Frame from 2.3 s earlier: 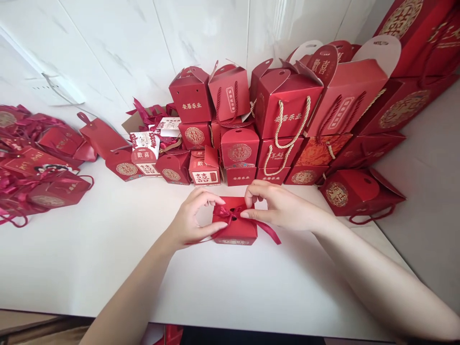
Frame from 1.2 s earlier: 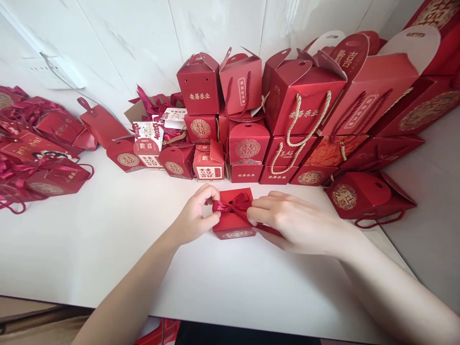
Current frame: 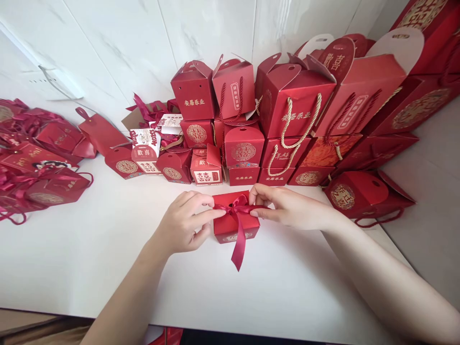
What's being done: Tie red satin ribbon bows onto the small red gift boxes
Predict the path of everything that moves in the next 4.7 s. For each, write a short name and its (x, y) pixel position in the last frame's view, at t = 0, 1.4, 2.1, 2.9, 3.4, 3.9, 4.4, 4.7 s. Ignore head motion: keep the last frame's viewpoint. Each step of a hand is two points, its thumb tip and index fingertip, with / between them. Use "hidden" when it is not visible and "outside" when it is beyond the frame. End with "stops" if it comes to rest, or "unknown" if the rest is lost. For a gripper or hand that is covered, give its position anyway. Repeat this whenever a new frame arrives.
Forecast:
small red gift box with satin ribbon bow: (236, 218) (222, 223) (227, 220) (232, 223) (234, 224) (233, 223) (235, 227) (235, 228)
left hand: (205, 218)/(224, 214) (223, 209)/(227, 219) (220, 204)/(208, 221) (224, 205)/(213, 225) (226, 205)/(217, 227) (223, 206)/(214, 229) (237, 229)/(226, 227) (237, 231)/(227, 229)
right hand: (254, 211)/(256, 210) (229, 237)/(221, 236) (255, 243)/(248, 254) (244, 211)/(239, 213) (240, 209)/(249, 216) (257, 215)/(276, 228) (242, 206)/(238, 206) (240, 216)/(241, 215)

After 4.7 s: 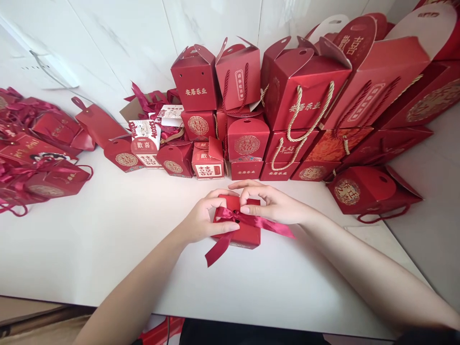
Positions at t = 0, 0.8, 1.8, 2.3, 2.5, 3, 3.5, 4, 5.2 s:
left hand: (239, 226)/(229, 223) (238, 230)/(240, 216) (237, 233)/(237, 218) (235, 228)/(238, 207) (239, 234)/(245, 213) (240, 239)/(221, 232) (239, 213)/(232, 219) (241, 223)/(233, 222) (221, 200)/(216, 213)
right hand: (243, 211)/(244, 210) (245, 211)/(256, 220) (251, 211)/(261, 218) (249, 202)/(254, 215) (250, 194)/(240, 206) (243, 206)/(261, 215) (243, 204)/(252, 219) (237, 205)/(252, 212) (260, 177)/(249, 182)

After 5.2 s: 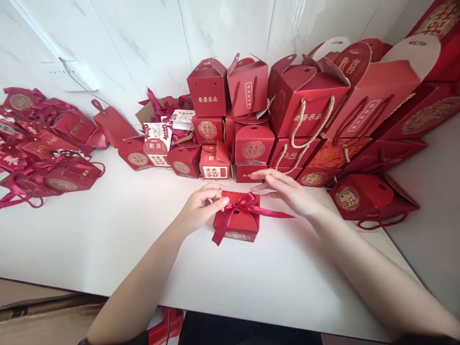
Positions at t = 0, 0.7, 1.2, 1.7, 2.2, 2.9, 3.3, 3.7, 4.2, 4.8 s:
left hand: (228, 198)/(223, 211) (230, 205)/(216, 215) (230, 203)/(222, 217) (228, 203)/(217, 215) (226, 196)/(217, 206) (239, 215)/(236, 214) (239, 216)/(236, 215) (239, 216)/(235, 216) (226, 205)/(220, 208) (224, 201)/(223, 216)
right hand: (265, 178)/(255, 183) (272, 219)/(279, 229) (232, 214)/(234, 209) (234, 213)/(238, 215) (245, 198)/(247, 203) (244, 206)/(261, 211) (243, 201)/(258, 210) (248, 196)/(256, 206) (249, 198)/(251, 212) (246, 194)/(243, 199)

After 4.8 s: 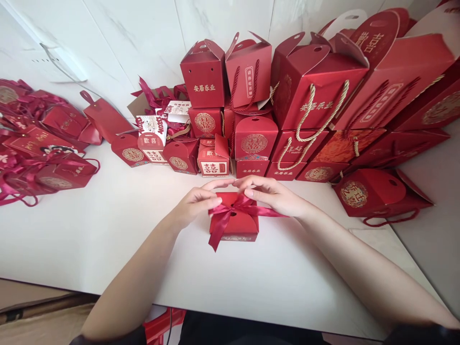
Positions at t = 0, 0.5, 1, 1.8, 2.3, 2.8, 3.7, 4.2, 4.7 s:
small red gift box with satin ribbon bow: (234, 218) (225, 215) (226, 215) (227, 215) (230, 215) (231, 216) (232, 222) stops
left hand: (223, 201)/(222, 216) (227, 203)/(211, 209) (228, 206)/(209, 208) (227, 207)/(209, 209) (228, 206)/(210, 210) (233, 214)/(214, 212) (233, 226)/(231, 214) (229, 227)/(230, 214) (230, 230)/(226, 216)
right hand: (246, 192)/(243, 197) (233, 254)/(225, 245) (261, 253)/(241, 259) (252, 217)/(272, 223) (264, 224)/(280, 225) (277, 223)/(284, 226) (245, 210)/(260, 218) (244, 206)/(258, 218) (243, 208)/(256, 220)

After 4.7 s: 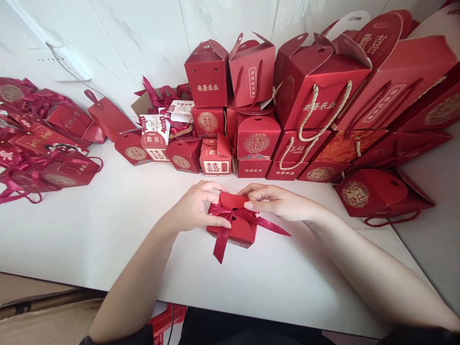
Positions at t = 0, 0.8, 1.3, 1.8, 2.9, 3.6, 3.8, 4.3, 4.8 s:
left hand: (232, 227)/(228, 214) (242, 215)/(238, 213) (223, 194)/(221, 197) (234, 203)/(224, 213) (229, 196)/(215, 212) (231, 194)/(240, 203) (230, 194)/(238, 206) (227, 195)/(229, 209) (234, 199)/(220, 214)
right hand: (246, 206)/(258, 217) (247, 188)/(241, 200) (265, 174)/(261, 188) (269, 219)/(283, 222) (263, 231)/(270, 233) (242, 210)/(244, 206) (242, 213)/(244, 211) (242, 214)/(243, 211) (264, 198)/(278, 212)

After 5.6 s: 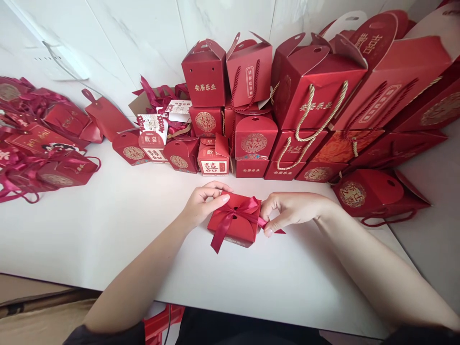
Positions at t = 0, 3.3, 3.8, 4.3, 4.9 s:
small red gift box with satin ribbon bow: (234, 220) (225, 189) (228, 193) stops
left hand: (230, 198)/(216, 211) (219, 203)/(214, 170) unknown

